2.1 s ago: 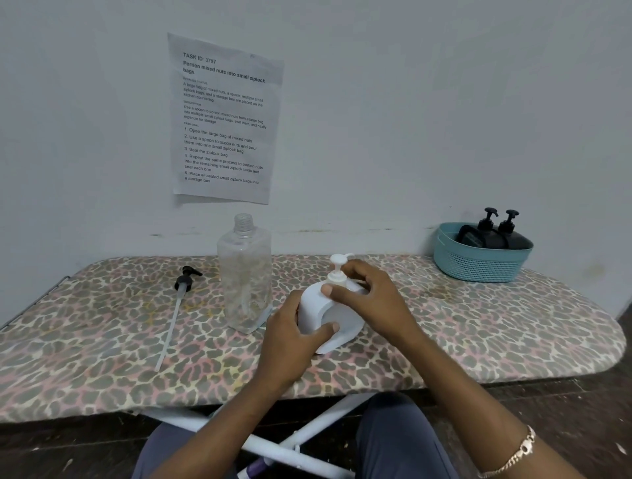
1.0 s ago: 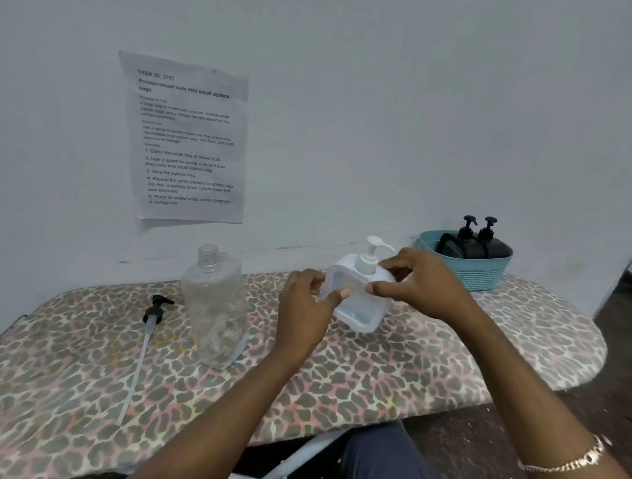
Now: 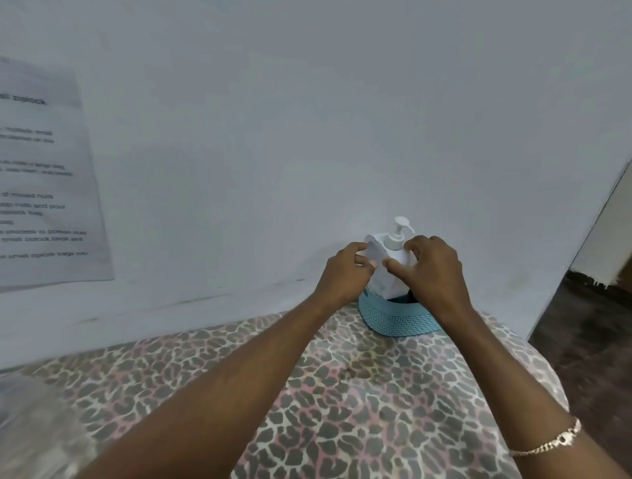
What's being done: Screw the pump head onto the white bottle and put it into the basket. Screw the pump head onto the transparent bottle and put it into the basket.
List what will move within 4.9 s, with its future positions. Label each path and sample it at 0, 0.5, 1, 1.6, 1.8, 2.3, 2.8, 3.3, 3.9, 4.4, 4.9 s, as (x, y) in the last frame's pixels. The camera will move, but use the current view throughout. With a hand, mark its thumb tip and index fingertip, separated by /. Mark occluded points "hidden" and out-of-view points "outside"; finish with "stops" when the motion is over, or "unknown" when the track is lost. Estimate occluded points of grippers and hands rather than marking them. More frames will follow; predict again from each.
white pump bottle: (388, 267) (389, 279) (389, 283) stops
left hand: (372, 258)/(366, 243) (367, 280)/(376, 272) (369, 289)/(373, 293) (376, 297)/(373, 287) (358, 305)/(350, 286) (295, 368)/(288, 325) outside/(98, 467) outside outside outside outside
right hand: (386, 258)/(405, 244) (386, 282)/(402, 293) (386, 288)/(401, 292) (396, 293)/(401, 306) (393, 302)/(400, 291) (331, 363)/(343, 332) (167, 470)/(178, 425) outside outside outside outside

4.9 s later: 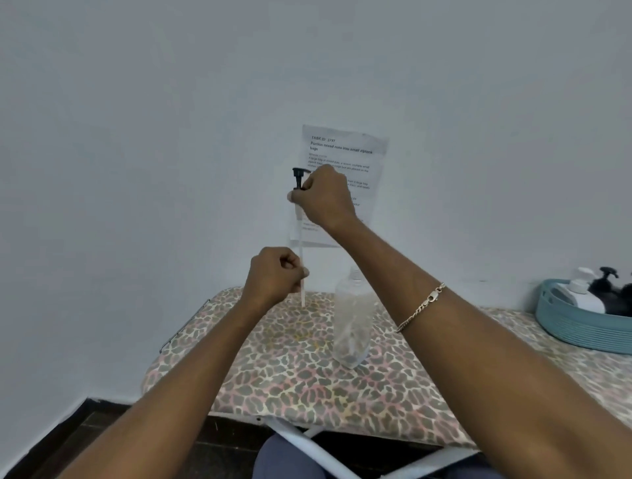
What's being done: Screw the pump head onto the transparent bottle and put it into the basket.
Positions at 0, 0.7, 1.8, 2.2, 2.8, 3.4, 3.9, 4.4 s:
black pump head with tube: (299, 194) (362, 146) (358, 253) (358, 267) stops
left hand: (303, 271)/(298, 272) (357, 231)/(352, 230) (371, 304)/(339, 278) (369, 304)/(346, 283) (368, 303)/(344, 279) stops
right hand: (294, 196)/(311, 197) (359, 147)/(374, 157) (356, 256)/(357, 249) (360, 269)/(359, 258) (349, 272)/(359, 262) (356, 275)/(352, 259) (345, 274)/(353, 260) (339, 277)/(363, 267)

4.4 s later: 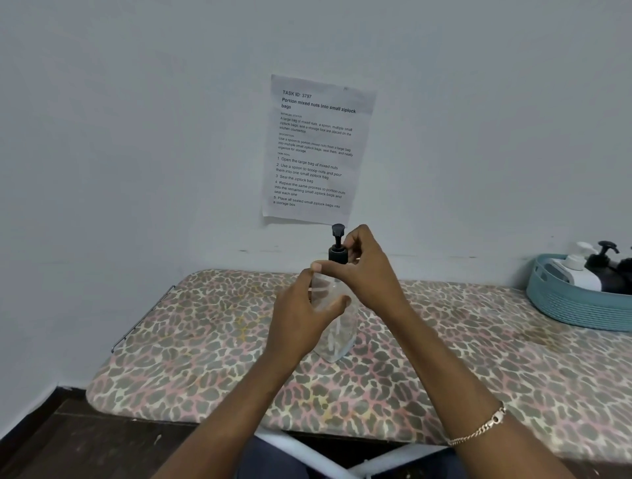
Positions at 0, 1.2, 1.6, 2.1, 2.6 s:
black pump head with tube: (338, 254) (339, 251) (338, 254) (414, 234) (521, 211)
transparent bottle: (335, 314) (337, 312) (338, 310) (417, 281) (516, 255)
left hand: (347, 292)/(321, 263) (347, 291)/(324, 276) (349, 303)/(327, 285) (410, 277)/(399, 248) (500, 242)/(491, 222)
right hand: (315, 264)/(344, 251) (331, 265)/(336, 242) (337, 277)/(342, 237) (429, 274)/(427, 235) (514, 246)/(540, 225)

